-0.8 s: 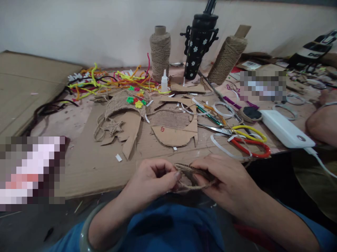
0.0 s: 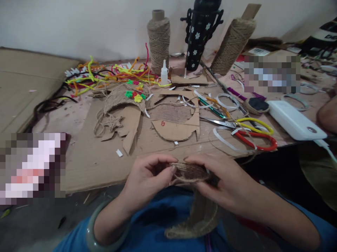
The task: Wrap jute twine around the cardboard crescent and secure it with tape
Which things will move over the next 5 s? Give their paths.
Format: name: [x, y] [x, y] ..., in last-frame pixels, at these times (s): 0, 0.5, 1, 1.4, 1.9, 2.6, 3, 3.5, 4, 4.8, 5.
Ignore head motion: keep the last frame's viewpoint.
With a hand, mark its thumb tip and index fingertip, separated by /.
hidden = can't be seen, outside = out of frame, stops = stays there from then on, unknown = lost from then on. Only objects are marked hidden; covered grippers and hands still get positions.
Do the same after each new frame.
twine-wrapped cardboard crescent: [201, 197] [202, 203] [206, 198] [208, 208] [207, 204] [212, 209] [216, 212] [217, 212] [213, 203] [211, 182] [212, 184]
left hand: [178, 170]/[179, 165] [173, 163]/[174, 159] [173, 161]/[172, 157] [174, 161]/[173, 158] [174, 162]/[173, 158] [176, 169]/[181, 161] [175, 176]/[180, 166] [174, 174]/[181, 167] [176, 175]/[183, 168] [189, 183]/[188, 197] [197, 186]/[191, 199]
right hand: [197, 177]/[183, 166] [197, 172]/[193, 173] [199, 162]/[197, 167] [195, 169]/[186, 169] [195, 165]/[191, 170] [194, 166]/[191, 171] [194, 168]/[191, 173] [193, 167]/[189, 171] [190, 171]/[181, 167] [205, 183]/[194, 183] [206, 186]/[194, 183]

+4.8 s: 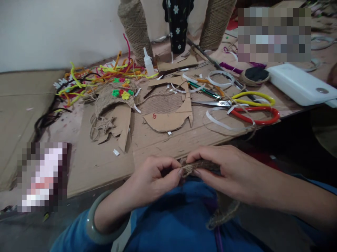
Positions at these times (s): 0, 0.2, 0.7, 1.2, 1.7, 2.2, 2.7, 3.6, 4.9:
twine-wrapped cardboard crescent: [204, 167] [205, 168] [206, 169] [209, 163] [214, 143] [203, 126] [191, 124] [191, 129] [186, 119]
left hand: [182, 170]/[183, 184] [189, 172]/[187, 185] [189, 181]/[184, 190] [192, 174]/[182, 183] [196, 152]/[195, 165] [189, 136]/[187, 150] [179, 134]/[178, 147] [185, 142]/[180, 153] [168, 127]/[167, 142]
right hand: [199, 169]/[187, 170] [200, 171]/[188, 170] [200, 171]/[189, 173] [203, 165]/[191, 165] [212, 145]/[197, 141] [219, 124]/[215, 123] [208, 121]/[201, 123] [200, 124]/[186, 124] [207, 122]/[212, 125]

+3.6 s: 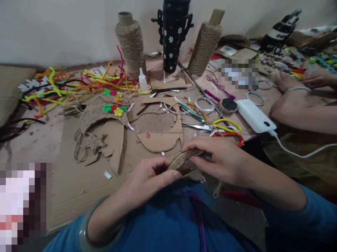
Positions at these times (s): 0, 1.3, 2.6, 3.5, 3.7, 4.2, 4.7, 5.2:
twine-wrapped cardboard crescent: [186, 160] [184, 151] [178, 151] [178, 154] [177, 154] [177, 153] [189, 152] [196, 148]
left hand: [183, 173]/[176, 179] [168, 159]/[165, 168] [169, 159]/[164, 169] [170, 161]/[167, 169] [171, 161]/[166, 170] [171, 160]/[163, 170] [173, 160]/[168, 167] [177, 166]/[172, 174]
right hand: [194, 156]/[182, 154] [201, 159]/[204, 159] [195, 148]/[192, 147] [185, 150]/[181, 145] [183, 150]/[180, 143] [175, 150]/[175, 144] [195, 144]/[187, 141] [205, 141]/[198, 140]

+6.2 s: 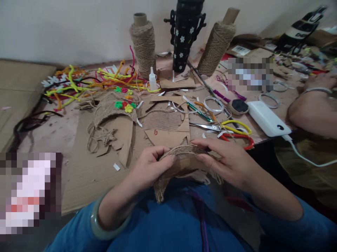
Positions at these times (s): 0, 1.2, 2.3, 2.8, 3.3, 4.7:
twine-wrapped cardboard crescent: [183, 157] [176, 157] [169, 159] [169, 161] [166, 176] [164, 168]
left hand: [177, 156]/[175, 161] [175, 153]/[172, 157] [172, 150]/[170, 153] [170, 149]/[170, 153] [177, 154]/[175, 157] [168, 147]/[166, 153]
right hand: [199, 153]/[189, 144] [196, 147]/[185, 143] [195, 148]/[198, 152] [192, 143]/[188, 138] [185, 150]/[179, 150] [197, 145]/[198, 150]

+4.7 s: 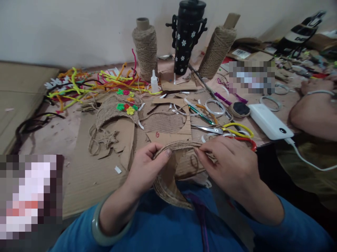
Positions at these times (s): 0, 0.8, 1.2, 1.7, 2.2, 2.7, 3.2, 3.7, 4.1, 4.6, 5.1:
twine-wrapped cardboard crescent: [166, 172] [170, 179] [168, 181] [169, 188] [171, 193] [173, 196] [174, 196] [172, 193] [172, 193] [172, 192] [176, 184]
left hand: [170, 150]/[168, 157] [178, 156]/[174, 159] [178, 154]/[176, 158] [178, 151]/[175, 158] [178, 151]/[173, 158] [177, 151]/[173, 159] [176, 150]/[171, 159] [174, 150]/[171, 158] [172, 149]/[171, 158] [170, 146]/[166, 155] [184, 140]/[179, 148]
right hand: [199, 149]/[201, 154] [187, 149]/[183, 147] [183, 153]/[179, 152] [183, 148]/[176, 149] [180, 148]/[171, 148] [179, 148]/[174, 154] [174, 148]/[173, 152] [172, 144]/[175, 154] [175, 148]/[175, 154] [202, 145]/[196, 146] [209, 187]/[201, 185]

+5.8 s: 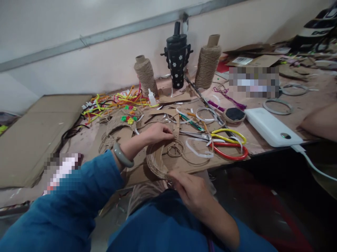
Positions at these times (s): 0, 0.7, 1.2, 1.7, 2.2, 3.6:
twine-wrapped cardboard crescent: [155, 161] [154, 156] [154, 153] [152, 158] [152, 156] [155, 151]
left hand: [173, 138]/[172, 140] [169, 132]/[169, 130] [160, 177]/[162, 190] [162, 170]/[163, 191] [164, 169]/[162, 190] [162, 169]/[166, 192]
right hand: [177, 180]/[167, 175] [170, 178]/[166, 170] [169, 176]/[166, 171] [165, 186]/[163, 181] [166, 186]/[167, 182] [169, 174]/[174, 190]

